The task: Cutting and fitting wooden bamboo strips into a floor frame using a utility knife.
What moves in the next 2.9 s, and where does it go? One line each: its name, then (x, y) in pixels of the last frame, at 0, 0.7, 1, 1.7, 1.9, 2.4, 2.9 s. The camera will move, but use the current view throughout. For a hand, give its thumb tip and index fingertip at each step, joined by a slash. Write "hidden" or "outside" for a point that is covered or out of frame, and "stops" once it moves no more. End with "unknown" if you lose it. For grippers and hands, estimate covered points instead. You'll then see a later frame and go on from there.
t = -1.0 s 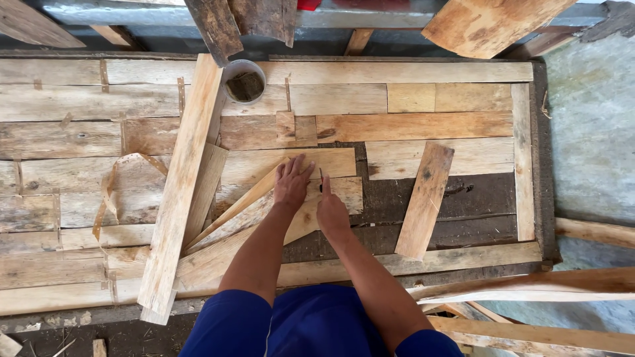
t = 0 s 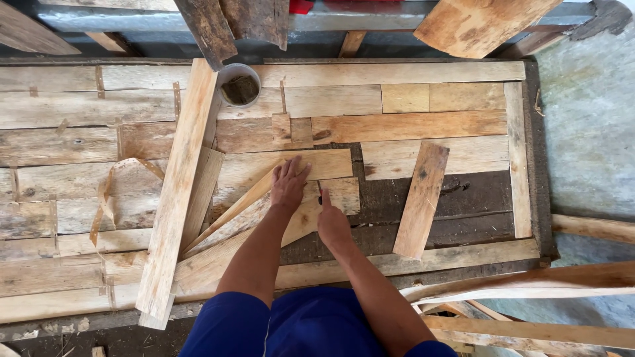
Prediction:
red and black utility knife: (320, 198) (319, 177) (319, 174) (317, 169) stops
right hand: (321, 215)/(329, 188) (319, 191)/(330, 167) (318, 188)/(329, 163) (316, 181)/(327, 157) stops

